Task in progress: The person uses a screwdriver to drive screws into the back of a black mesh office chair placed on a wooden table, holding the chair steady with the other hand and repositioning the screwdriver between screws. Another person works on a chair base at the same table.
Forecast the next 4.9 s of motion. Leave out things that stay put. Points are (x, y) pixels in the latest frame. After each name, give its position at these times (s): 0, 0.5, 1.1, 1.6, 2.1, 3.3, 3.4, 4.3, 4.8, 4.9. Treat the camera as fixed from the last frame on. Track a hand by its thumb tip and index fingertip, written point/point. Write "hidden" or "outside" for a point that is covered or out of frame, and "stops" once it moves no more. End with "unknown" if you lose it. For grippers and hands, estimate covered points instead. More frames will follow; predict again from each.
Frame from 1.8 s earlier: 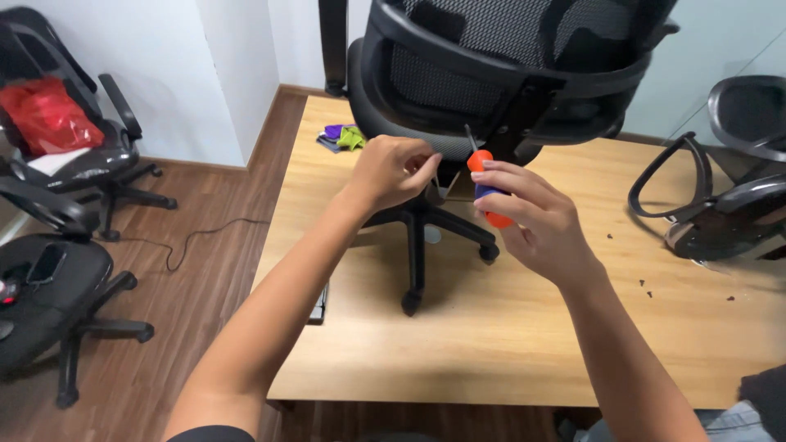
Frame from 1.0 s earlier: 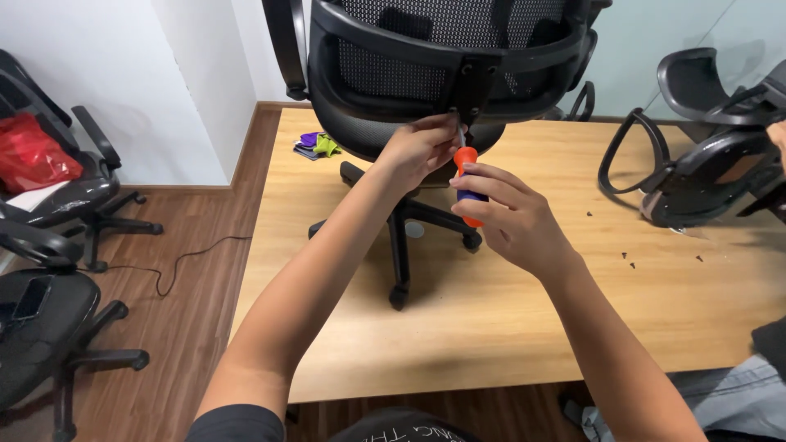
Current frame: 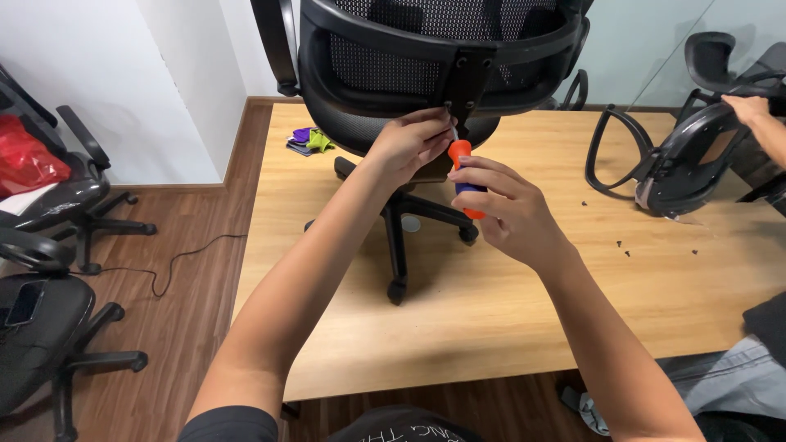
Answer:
orange and blue screwdriver: (462, 161) (463, 161) (474, 159) (490, 162) (498, 149) (513, 157) (514, 157) (498, 164) stops
small black screw: (450, 107) (448, 106) (444, 109) (457, 109) (465, 116) (460, 105) stops
left hand: (443, 114)/(451, 112) (442, 114)/(450, 112) (427, 124)/(430, 82) (446, 118)/(442, 100) (453, 127)/(448, 102) (491, 158)/(506, 142) (497, 157)/(510, 137) (486, 156)/(495, 133) (484, 158)/(497, 140) (487, 159)/(497, 140)
right hand: (471, 201)/(461, 200) (477, 202)/(463, 200) (475, 191)/(476, 147) (495, 150)/(478, 155) (490, 153)/(500, 174) (497, 157)/(525, 126) (502, 153)/(539, 133) (487, 178)/(512, 160) (497, 194)/(528, 150) (498, 186)/(522, 162)

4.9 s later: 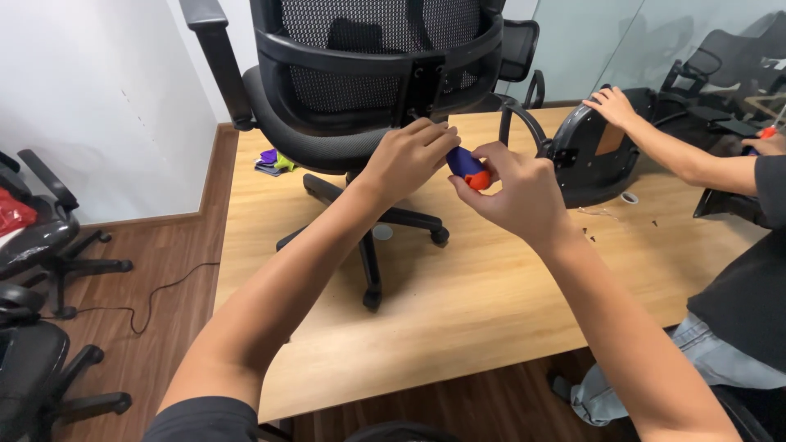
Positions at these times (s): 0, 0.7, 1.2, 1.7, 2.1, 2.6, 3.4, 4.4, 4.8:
orange and blue screwdriver: (461, 161) (459, 160) (464, 154) (467, 163) (464, 166) (458, 149) (453, 144) (465, 149) (447, 149)
left hand: (447, 155)/(453, 137) (449, 155)/(449, 141) (440, 156)/(464, 131) (451, 159)/(469, 136) (444, 163)/(462, 145) (409, 129)/(396, 94) (412, 122)/(403, 103) (417, 123)/(408, 108) (419, 124)/(414, 105)
right hand: (457, 178)/(475, 154) (448, 170)/(468, 151) (464, 171)/(453, 166) (464, 176)/(470, 150) (449, 176)/(462, 156) (458, 166)/(473, 164) (457, 166)/(444, 140) (476, 146)/(464, 147) (456, 175)/(456, 152)

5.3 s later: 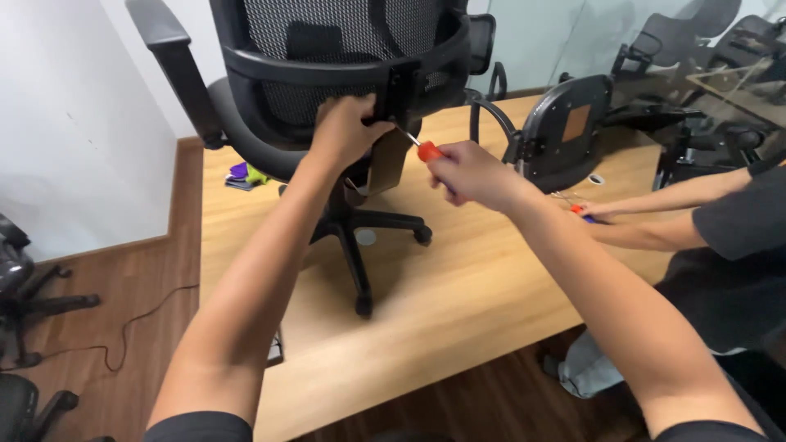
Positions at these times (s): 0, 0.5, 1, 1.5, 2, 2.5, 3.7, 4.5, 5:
left hand: (397, 127)/(386, 108) (396, 129)/(386, 112) (396, 130)/(388, 109) (395, 130)/(390, 109) (394, 137)/(384, 94) (403, 87)/(387, 108) stops
right hand: (430, 166)/(429, 177) (441, 153)/(433, 160) (451, 158)/(441, 160) (431, 184)/(437, 141) (439, 153)/(425, 150) (429, 179)/(431, 158) (428, 174)/(425, 174) (439, 171)/(428, 154) (430, 162)/(420, 161)

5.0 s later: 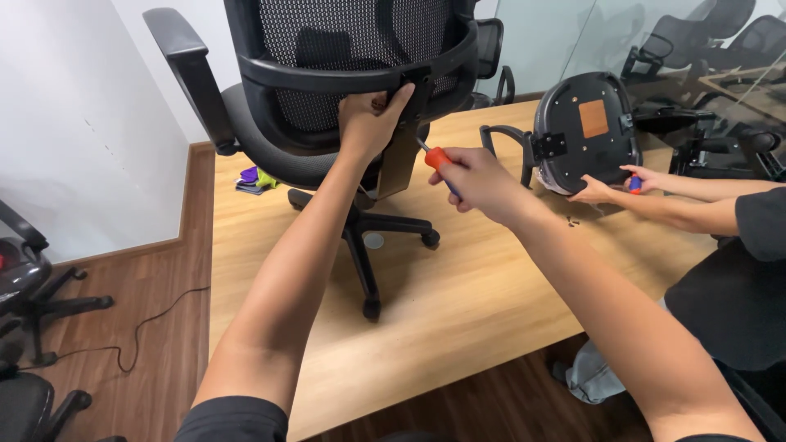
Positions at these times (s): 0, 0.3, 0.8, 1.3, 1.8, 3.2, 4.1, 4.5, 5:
black mesh office chair: (357, 122) (358, 122) (357, 119) (357, 121) (353, 117) (357, 121) (358, 113) (356, 107) (357, 103)
left hand: (409, 88)/(388, 115) (409, 89)/(392, 111) (409, 85)/(392, 109) (407, 87)/(388, 114) (407, 85)/(391, 106) (410, 88)/(396, 110) (410, 87)/(392, 109) (410, 88)/(394, 106) (396, 135)/(414, 115)
right hand: (438, 164)/(429, 162) (440, 180)/(451, 146) (444, 185)/(439, 152) (442, 178)/(434, 175) (448, 154)/(435, 160) (450, 181)/(443, 145) (454, 160)/(445, 179) (456, 174)/(436, 150) (441, 166)/(457, 152)

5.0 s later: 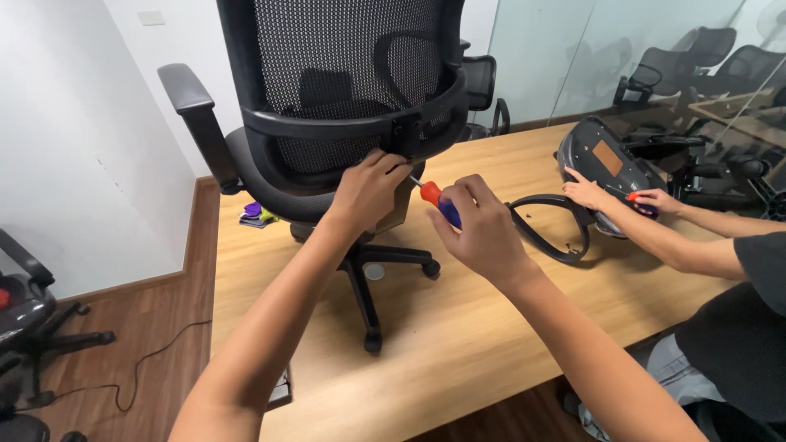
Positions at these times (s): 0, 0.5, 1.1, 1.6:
left hand: (390, 181)/(406, 163) (387, 176)/(399, 167) (389, 172)/(393, 164) (398, 170)/(389, 169)
right hand: (432, 213)/(446, 201) (435, 217)/(452, 191) (444, 226)/(431, 208) (459, 228)/(442, 219)

